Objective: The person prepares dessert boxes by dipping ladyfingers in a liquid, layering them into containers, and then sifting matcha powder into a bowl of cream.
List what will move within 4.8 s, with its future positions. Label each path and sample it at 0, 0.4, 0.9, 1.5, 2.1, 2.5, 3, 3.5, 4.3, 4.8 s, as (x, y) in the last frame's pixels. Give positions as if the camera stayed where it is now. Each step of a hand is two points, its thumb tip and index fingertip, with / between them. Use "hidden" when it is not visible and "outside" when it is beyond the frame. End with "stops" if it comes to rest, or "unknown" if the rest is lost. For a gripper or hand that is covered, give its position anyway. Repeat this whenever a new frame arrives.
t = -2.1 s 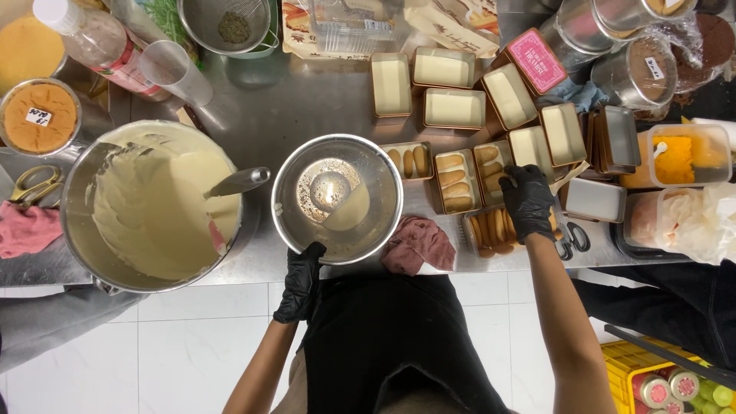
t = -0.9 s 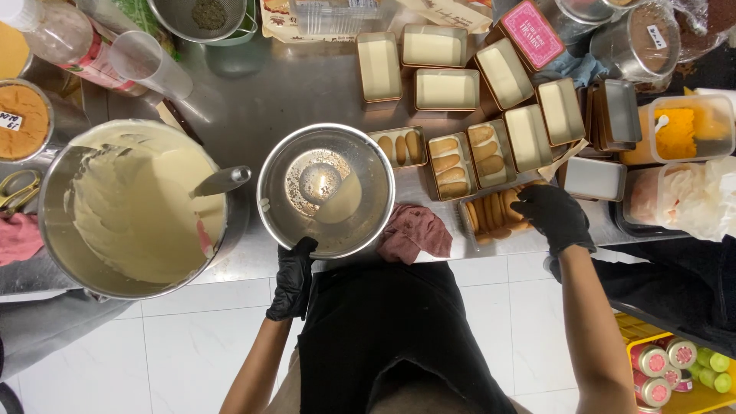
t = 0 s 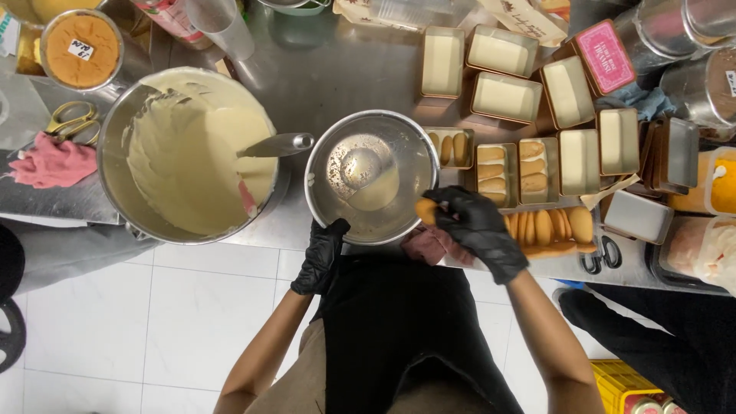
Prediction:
ladyfinger biscuit: (427, 212) (376, 193) (366, 198) (369, 187) (362, 198) (363, 172) (357, 160) (357, 152) (362, 172) (368, 194)
right hand: (437, 218)/(429, 195) (397, 185)/(381, 173) (378, 197)/(375, 190) (380, 190)/(376, 183) (368, 192)/(362, 180) (370, 176)/(374, 167) (364, 169)/(365, 156) (356, 165)/(360, 143) (371, 169)/(366, 157) (379, 190)/(368, 176)

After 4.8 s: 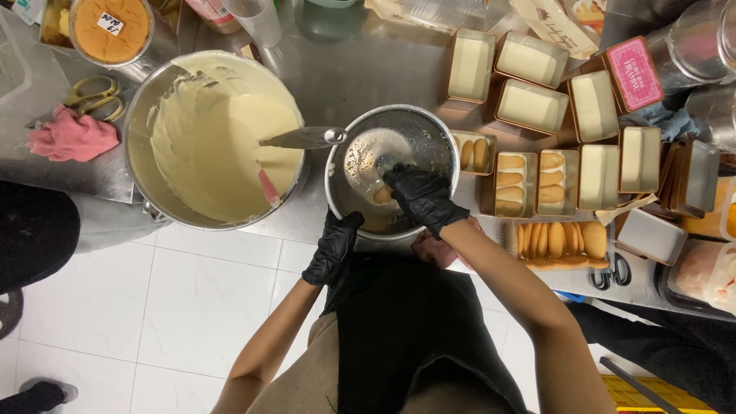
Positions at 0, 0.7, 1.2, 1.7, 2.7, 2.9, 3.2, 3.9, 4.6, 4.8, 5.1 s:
ladyfinger biscuit: (384, 194) (382, 183) (379, 185) (385, 185) (400, 183) (415, 174) (398, 186) (405, 172) (413, 176) (408, 175) (404, 174)
right hand: (396, 191)/(385, 176) (395, 177)/(392, 169) (387, 188)/(390, 179) (385, 193)/(377, 175) (407, 181)/(408, 163) (408, 179)/(415, 163) (409, 182)/(410, 159) (415, 175)/(420, 154) (420, 180)/(421, 156) (428, 181)/(422, 163) (424, 189)/(424, 168)

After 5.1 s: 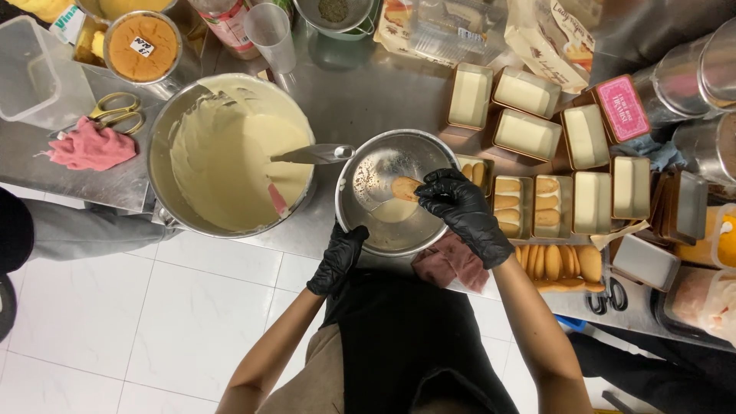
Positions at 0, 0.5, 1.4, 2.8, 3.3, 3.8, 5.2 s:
small steel mixing bowl: (399, 192) (396, 191) (383, 190) (382, 190) stops
ladyfinger biscuit: (407, 189) (419, 203) (548, 226) (537, 221) (537, 220) hidden (547, 225)
left hand: (366, 230)/(353, 210) (363, 229)/(354, 212) (351, 233)/(349, 227) (350, 230)/(346, 222) (351, 230)/(346, 222) (350, 230)/(346, 222) (344, 231)/(342, 225)
right hand: (425, 203)/(426, 184) (437, 203)/(439, 180) (563, 227)/(554, 216) (537, 213)/(536, 209) (535, 215)/(535, 207) (536, 218)/(532, 211) (535, 263)/(555, 242)

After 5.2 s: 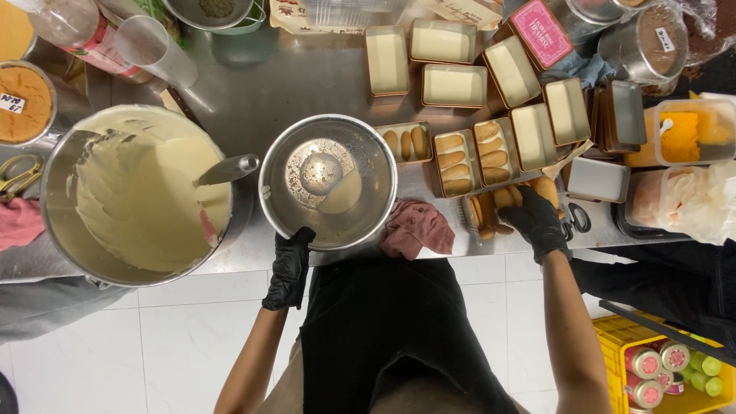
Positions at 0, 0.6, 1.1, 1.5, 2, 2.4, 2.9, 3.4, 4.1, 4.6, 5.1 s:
small steel mixing bowl: (328, 182) (346, 182) (350, 184) (354, 186) (347, 178) (348, 177) (372, 188) (356, 182) (352, 182) (352, 181) (348, 176)
ladyfinger biscuit: (514, 198) (455, 196) (355, 191) (350, 189) (430, 188) (510, 206) (500, 207) stops
ladyfinger biscuit: (506, 199) (448, 206) (346, 196) (357, 196) (351, 190) (351, 190) (355, 199) (344, 198) (354, 163) (352, 168) (352, 168)
ladyfinger biscuit: (500, 201) (444, 216) (358, 211) (356, 208) (355, 204) (355, 204) (356, 212) (356, 202) (356, 189) (348, 193) (340, 199)
left hand: (306, 233)/(304, 228) (321, 229)/(310, 213) (321, 233)/(304, 210) (323, 233)/(306, 207) (318, 230)/(304, 210) (321, 229)/(311, 213) (336, 232)/(310, 193) (324, 230)/(310, 206) (322, 229)/(307, 206) (324, 229)/(315, 214) (322, 228)/(311, 211)
right hand: (500, 213)/(514, 187) (454, 225)/(445, 188) (377, 195)/(364, 177) (371, 190)/(355, 174) (429, 201)/(428, 175) (510, 219)/(516, 204) (368, 214)/(353, 200) (351, 205)/(342, 192) (354, 181)/(357, 179) (348, 193)/(343, 184) (343, 207)/(334, 191)

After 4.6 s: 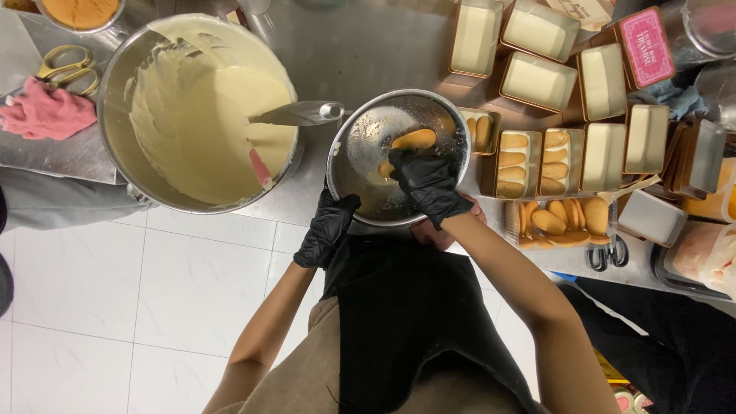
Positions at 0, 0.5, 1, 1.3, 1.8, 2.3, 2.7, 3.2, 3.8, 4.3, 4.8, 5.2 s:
small steel mixing bowl: (398, 158) (396, 152) (394, 154) (391, 153) (393, 154) (395, 153) (404, 162) (484, 165) (542, 185) (512, 176) (508, 173) (518, 172)
ladyfinger biscuit: (388, 169) (378, 173) (372, 171) (352, 180) (370, 177) (369, 182) (367, 184) (445, 173) (495, 208) (525, 185) (542, 182) (498, 184)
left hand: (358, 200)/(351, 182) (357, 199)/(349, 178) (354, 198)/(346, 177) (349, 196)/(346, 180) (353, 196)/(344, 175) (354, 196)/(346, 176) (359, 199)/(357, 185) (430, 207)/(427, 191) (483, 224)/(471, 184) (459, 219)/(450, 218) (460, 219)/(451, 199) (469, 222)/(457, 198)
right hand: (394, 169)/(391, 159) (386, 182)/(381, 163) (389, 160)/(387, 151) (373, 199)/(364, 180) (385, 180)/(380, 165) (384, 183)/(380, 179) (390, 189)/(381, 181) (478, 191)/(470, 166) (536, 224)/(523, 208) (577, 214)/(565, 192) (588, 205)/(594, 183) (547, 193)/(540, 179)

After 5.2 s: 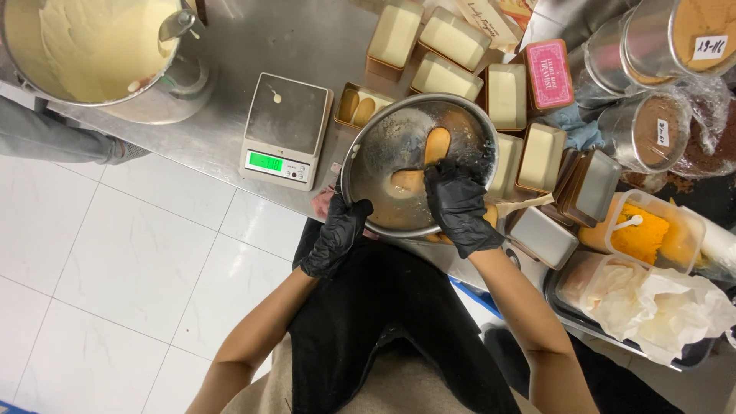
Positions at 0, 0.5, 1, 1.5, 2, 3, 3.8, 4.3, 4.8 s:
ladyfinger biscuit: (408, 179) (399, 192) (421, 173) (405, 179) (401, 181) (376, 182) (378, 188) (423, 160) (429, 155)
left hand: (367, 205)/(360, 182) (376, 207)/(362, 168) (372, 204)/(363, 172) (372, 197)/(354, 152) (372, 198)/(362, 171) (372, 201)/(358, 165) (368, 200)/(352, 162) (358, 202)/(351, 181) (364, 199)/(353, 171)
right hand: (430, 183)/(427, 169) (424, 192)/(416, 180) (431, 182)/(424, 160) (423, 189)/(416, 162) (411, 178)/(403, 163) (390, 204)/(388, 180) (402, 201)/(393, 181) (428, 182)/(428, 138) (442, 160)/(445, 131)

